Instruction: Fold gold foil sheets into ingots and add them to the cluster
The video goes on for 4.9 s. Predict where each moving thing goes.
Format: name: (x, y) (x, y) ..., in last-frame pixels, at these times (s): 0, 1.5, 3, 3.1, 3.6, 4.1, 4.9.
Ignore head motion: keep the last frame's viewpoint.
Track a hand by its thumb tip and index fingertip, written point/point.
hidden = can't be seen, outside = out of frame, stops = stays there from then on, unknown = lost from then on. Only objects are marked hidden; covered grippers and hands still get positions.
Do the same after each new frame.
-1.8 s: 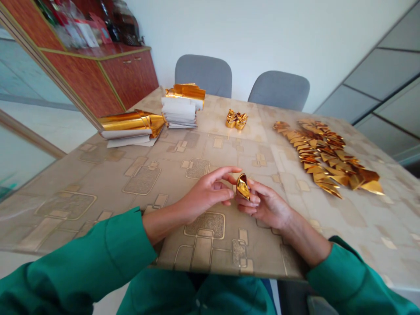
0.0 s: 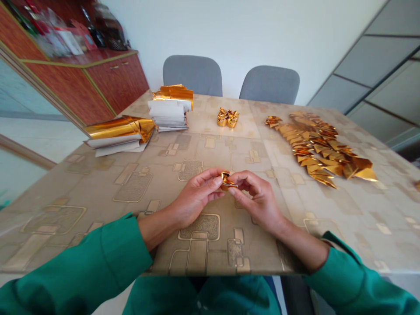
folded gold foil ingot: (226, 180) (225, 180) (234, 122) (233, 122) (227, 122) (228, 122) (231, 123)
left hand: (224, 178)/(227, 175) (226, 185)/(225, 176) (218, 189)/(227, 180) (218, 189)/(227, 180) (218, 188)/(227, 180) (218, 182)/(225, 179) unknown
right hand: (229, 189)/(229, 184) (231, 189)/(230, 186) (235, 127)/(232, 124) (235, 127)/(232, 124) (227, 125)/(224, 126) (234, 128)/(228, 128) (236, 181)/(232, 183)

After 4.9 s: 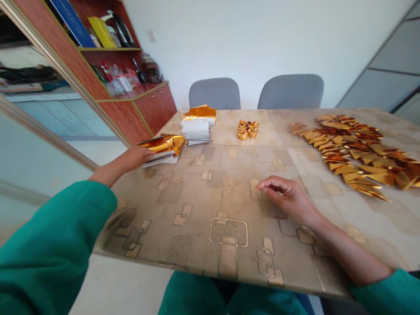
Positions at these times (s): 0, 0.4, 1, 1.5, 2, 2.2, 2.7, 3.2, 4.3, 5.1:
gold foil sheet with white back: hidden hidden (174, 144) (261, 190) (264, 200) (265, 199) (255, 197) (257, 202) (255, 200) (255, 198)
right hand: (262, 189)/(258, 191) (261, 190)/(257, 191) (261, 190)/(257, 186) (271, 184)/(271, 165) (265, 188)/(266, 172) (267, 187)/(269, 172) (270, 227)/(258, 201) (271, 203)/(272, 212) (265, 195)/(271, 200) (268, 195)/(265, 194)

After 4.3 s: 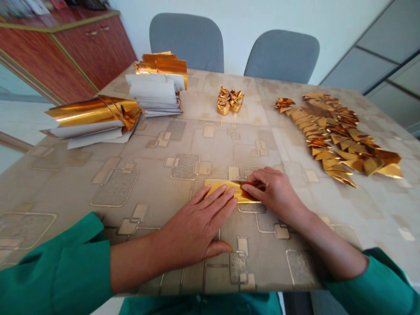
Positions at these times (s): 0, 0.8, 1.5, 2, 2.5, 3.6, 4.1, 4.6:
gold foil sheet with white back: (232, 192) (233, 191) (235, 192) (235, 191) (235, 192) (226, 185) stops
left hand: (232, 251)/(237, 203) (231, 247)/(237, 204) (218, 242)/(230, 203) (218, 230)/(227, 208) (214, 219)/(226, 209) (218, 200)/(217, 198) (213, 200)/(212, 198) (209, 190)/(205, 192)
right hand: (244, 185)/(249, 191) (247, 188)/(245, 186) (254, 217)/(248, 208) (244, 219)/(238, 204) (263, 221)/(255, 209) (234, 200)/(234, 192) (227, 200)/(230, 206) (228, 190)/(235, 202)

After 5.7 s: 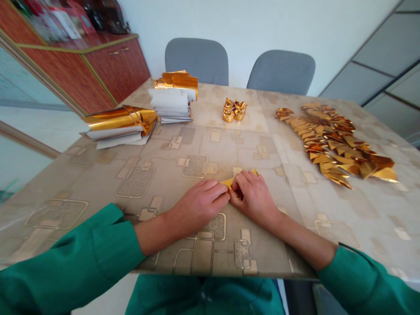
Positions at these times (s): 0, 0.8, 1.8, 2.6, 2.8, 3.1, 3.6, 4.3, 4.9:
gold foil sheet with white back: (232, 182) (235, 184) (239, 185) (229, 185) (230, 184) (233, 181) (236, 181) (233, 190) (225, 192)
left hand: (225, 201)/(226, 198) (209, 199)/(216, 193) (227, 211)/(232, 200) (220, 198)/(221, 188) (221, 191)/(221, 185) (219, 184)/(219, 180) (224, 186)/(219, 181) (222, 189)/(229, 190) (225, 198)/(229, 189)
right hand: (234, 189)/(236, 191) (238, 210)/(232, 199) (266, 196)/(255, 192) (240, 199)/(232, 192) (241, 201)/(233, 191) (250, 198)/(243, 191) (254, 185)/(250, 186) (239, 204)/(230, 185) (224, 206)/(226, 208)

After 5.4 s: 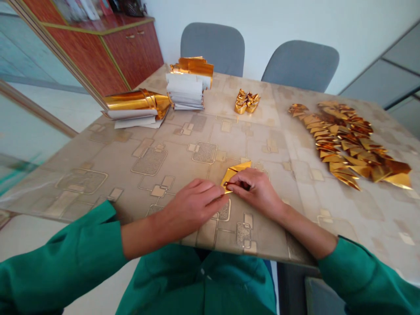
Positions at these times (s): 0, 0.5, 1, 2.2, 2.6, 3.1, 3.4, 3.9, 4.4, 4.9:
gold foil sheet with white back: (233, 177) (232, 176) (232, 176) (235, 180) (231, 180) (231, 179) (231, 180) (231, 179) (238, 174) (234, 185)
left hand: (220, 202)/(225, 197) (215, 207)/(223, 197) (217, 209)/(221, 199) (216, 204)/(220, 196) (217, 194)/(220, 193) (216, 200)/(222, 192) (208, 199)/(213, 193) (223, 188)/(219, 184) (223, 170)/(225, 175) (225, 194)/(223, 193)
right hand: (227, 186)/(231, 190) (227, 184)/(232, 186) (228, 182)/(231, 181) (258, 177)/(251, 173) (242, 176)/(242, 179) (238, 207)/(229, 196) (241, 210)/(231, 195) (241, 173)/(241, 173) (250, 176)/(252, 180) (246, 196)/(240, 198)

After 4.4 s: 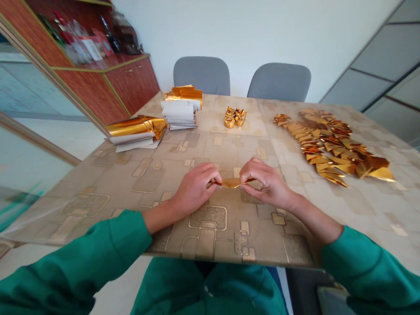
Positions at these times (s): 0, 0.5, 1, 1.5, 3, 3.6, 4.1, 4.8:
gold foil sheet with white back: (231, 183) (229, 195) (231, 195) (234, 195) (227, 195) (227, 187) (226, 189) (226, 190)
left hand: (217, 181)/(219, 186) (222, 203)/(219, 203) (213, 225)/(221, 208) (233, 237)/(237, 207) (222, 207)/(222, 205) (218, 207)/(227, 197) (220, 211)/(226, 201) (216, 210)/(224, 208)
right hand: (241, 184)/(243, 188) (240, 204)/(236, 206) (250, 215)/(236, 209) (254, 216)/(241, 203) (237, 198)/(235, 201) (226, 185)/(227, 187) (225, 185)/(229, 186) (226, 185)/(231, 189)

